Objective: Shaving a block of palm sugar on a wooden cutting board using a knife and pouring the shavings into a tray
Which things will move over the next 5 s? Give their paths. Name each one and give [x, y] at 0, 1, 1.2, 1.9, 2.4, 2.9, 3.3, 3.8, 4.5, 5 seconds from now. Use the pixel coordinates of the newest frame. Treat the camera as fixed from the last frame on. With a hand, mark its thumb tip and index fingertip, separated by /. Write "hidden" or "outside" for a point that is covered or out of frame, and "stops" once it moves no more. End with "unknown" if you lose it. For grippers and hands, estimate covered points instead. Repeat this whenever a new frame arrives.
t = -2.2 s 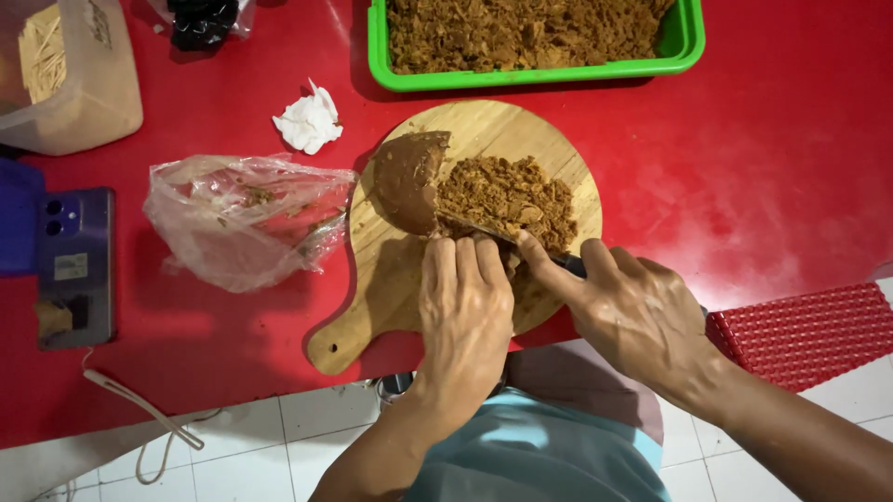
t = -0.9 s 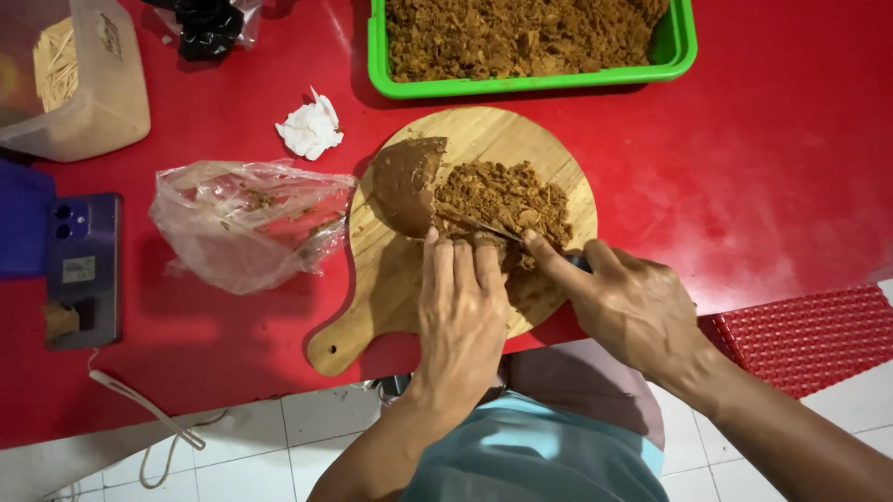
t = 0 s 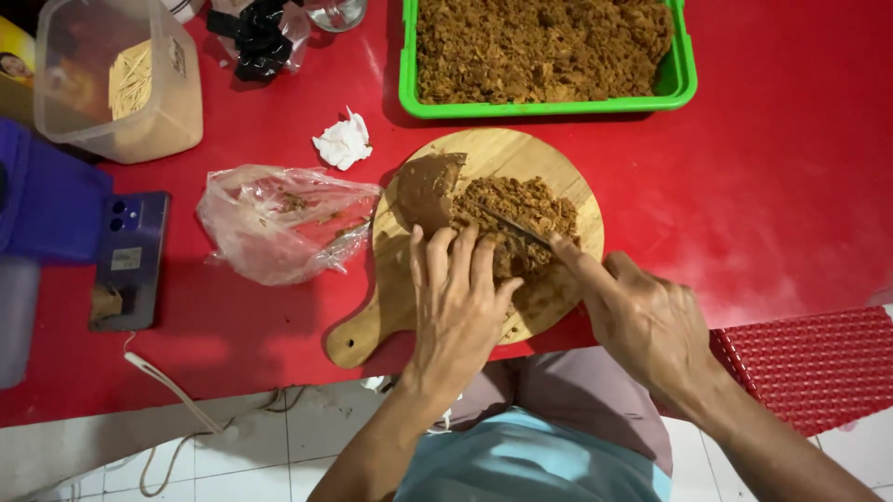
black-handled knife: [553, 247] [543, 262] [529, 246] [541, 256] [543, 252] [534, 258] [526, 248] [527, 244] stops
left hand: [518, 279]/[494, 243] [489, 260]/[501, 252] [491, 262]/[499, 252] [488, 263]/[497, 247] [491, 259]/[497, 248] [486, 251]/[493, 248] [489, 261]/[496, 248] [504, 279]/[493, 249] stops
right hand: [592, 285]/[562, 254] [609, 310]/[553, 257] [578, 289]/[536, 236] [597, 306]/[541, 248] [592, 292]/[546, 243] [590, 306]/[538, 254] [574, 290]/[528, 235] [577, 288]/[538, 246] [579, 274]/[544, 242] [582, 283]/[537, 237]

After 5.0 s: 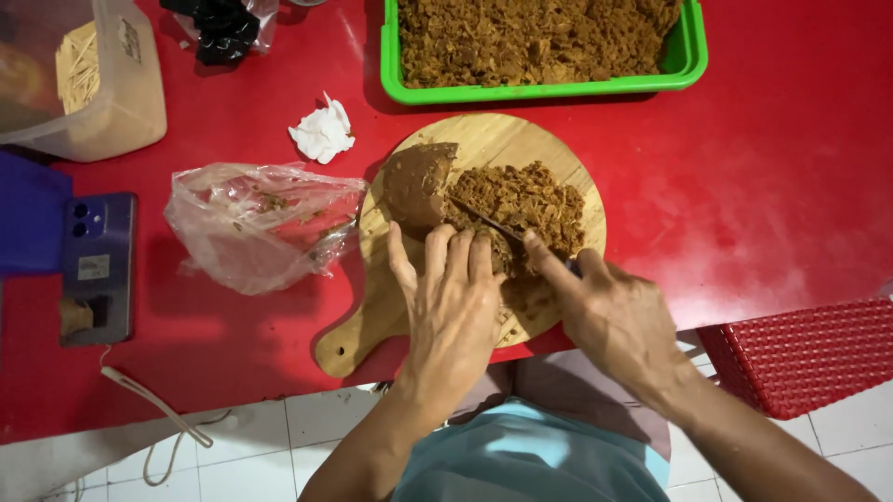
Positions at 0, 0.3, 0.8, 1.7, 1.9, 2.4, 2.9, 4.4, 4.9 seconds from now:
black-handled knife: [530, 241] [538, 246] [528, 240] [580, 196] [584, 201] [597, 201] [599, 195] [553, 248] [562, 245]
small piece of palm sugar: [480, 251] [485, 250] [485, 257] [504, 264] [508, 262] [511, 259] [507, 262] [481, 260] [490, 261]
left hand: [498, 275]/[487, 240] [461, 276]/[485, 258] [499, 275]/[481, 248] [579, 295]/[584, 286] [565, 320]/[601, 298] [594, 329]/[593, 291] [564, 324]/[584, 300] [493, 245]/[478, 205] [469, 246]/[504, 221]
right hand: [582, 281]/[534, 233] [599, 285]/[545, 242] [564, 264]/[530, 232] [605, 217]/[580, 181] [607, 224]/[584, 185] [618, 224]/[596, 187] [622, 218]/[599, 183] [597, 290]/[570, 248] [608, 285]/[579, 245]

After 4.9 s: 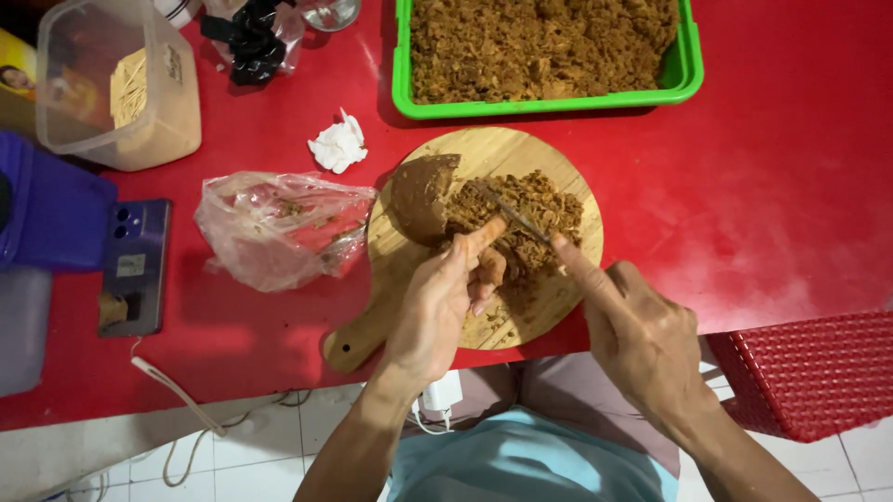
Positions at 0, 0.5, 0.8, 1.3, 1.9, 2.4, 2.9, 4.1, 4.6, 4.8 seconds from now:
black-handled knife: [553, 245] [552, 247] [537, 267] [539, 258] [535, 258] [530, 255] [533, 265] [531, 256] [538, 267] [531, 262]
left hand: [462, 243]/[499, 223] [499, 278]/[467, 228] [498, 281]/[472, 242] [497, 284]/[476, 238] [490, 287]/[475, 246] [479, 282]/[478, 247] [464, 285]/[476, 252] [485, 280]/[477, 253] [474, 274]/[480, 248] [475, 265]/[479, 248]
right hand: [598, 285]/[567, 245] [590, 288]/[560, 243] [590, 319]/[546, 267] [596, 309]/[546, 255] [598, 308]/[538, 251] [589, 299]/[539, 248] [595, 315]/[541, 264] [583, 304]/[539, 250] [597, 318]/[545, 262] [591, 312]/[539, 259]

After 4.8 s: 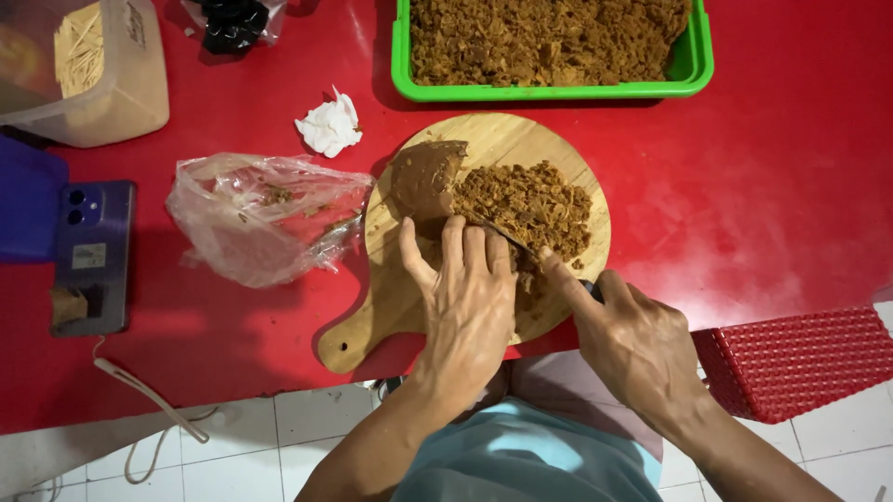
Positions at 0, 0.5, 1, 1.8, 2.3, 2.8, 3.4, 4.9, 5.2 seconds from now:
black-handled knife: [541, 259] [550, 264] [541, 259] [556, 260] [540, 244] [546, 260] [555, 258] [538, 241] [546, 255]
right hand: [601, 311]/[551, 257] [613, 312]/[561, 260] [613, 322]/[550, 258] [618, 307]/[563, 263] [595, 291]/[545, 237] [597, 303]/[563, 280] [609, 303]/[578, 282] [582, 284]/[547, 237] [606, 309]/[559, 259]

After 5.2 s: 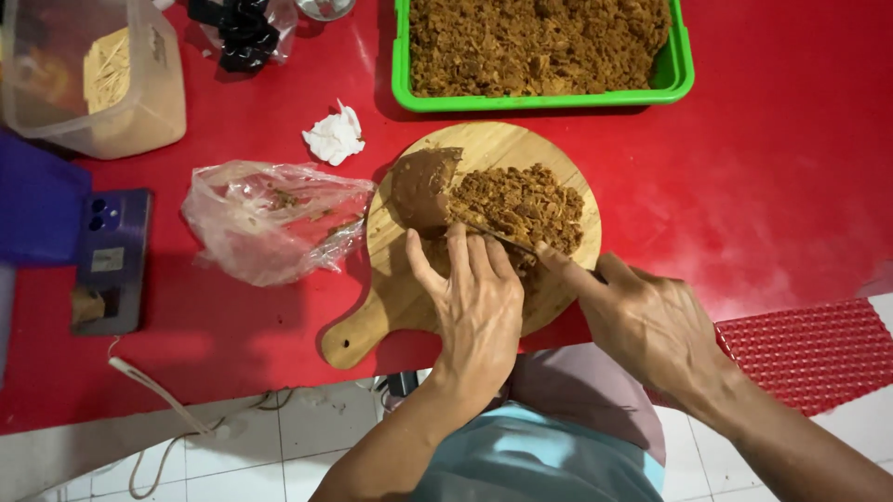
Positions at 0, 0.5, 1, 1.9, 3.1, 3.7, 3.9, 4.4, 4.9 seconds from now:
left hand: [480, 259]/[490, 255] [486, 259]/[497, 265] [485, 255]/[492, 251] [497, 259]/[491, 253] [504, 261]/[487, 248] [492, 254]/[485, 243] [486, 255]/[486, 245] [495, 260]/[486, 246] [503, 262]/[493, 259]
right hand: [597, 303]/[551, 256] [577, 273]/[539, 234] [599, 294]/[548, 247] [576, 281]/[535, 238] [595, 283]/[561, 259] [585, 298]/[540, 260] [577, 297]/[528, 248] [581, 292]/[559, 283] [605, 290]/[550, 239]

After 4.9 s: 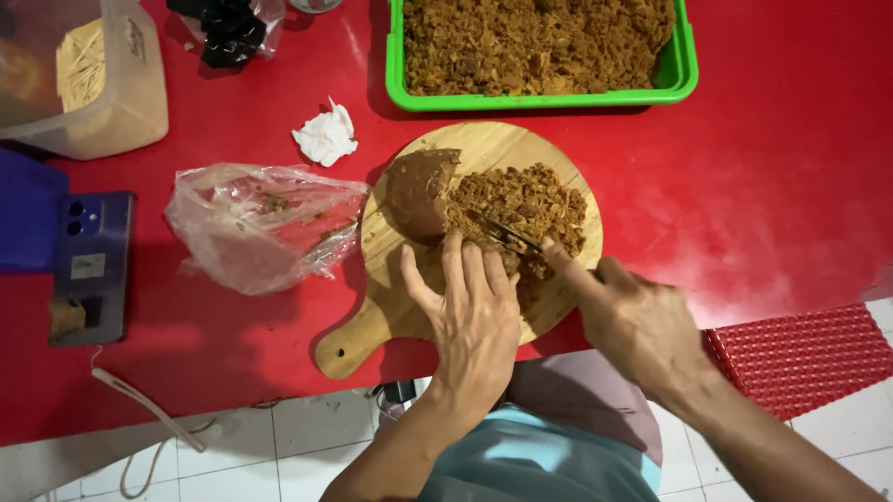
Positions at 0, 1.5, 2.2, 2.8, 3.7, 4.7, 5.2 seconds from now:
black-handled knife: [547, 250] [551, 235] [532, 250] [539, 246] [524, 248] [526, 254] [530, 247]
left hand: [504, 269]/[494, 266] [505, 272]/[493, 261] [491, 270]/[491, 266] [484, 271]/[492, 266] [503, 274]/[493, 267] [484, 267]/[493, 269] [502, 271]/[493, 271]
right hand: [607, 296]/[552, 245] [612, 281]/[562, 236] [587, 301]/[542, 249] [602, 287]/[548, 242] [568, 298]/[532, 242] [574, 306]/[534, 250] [574, 285]/[537, 239]

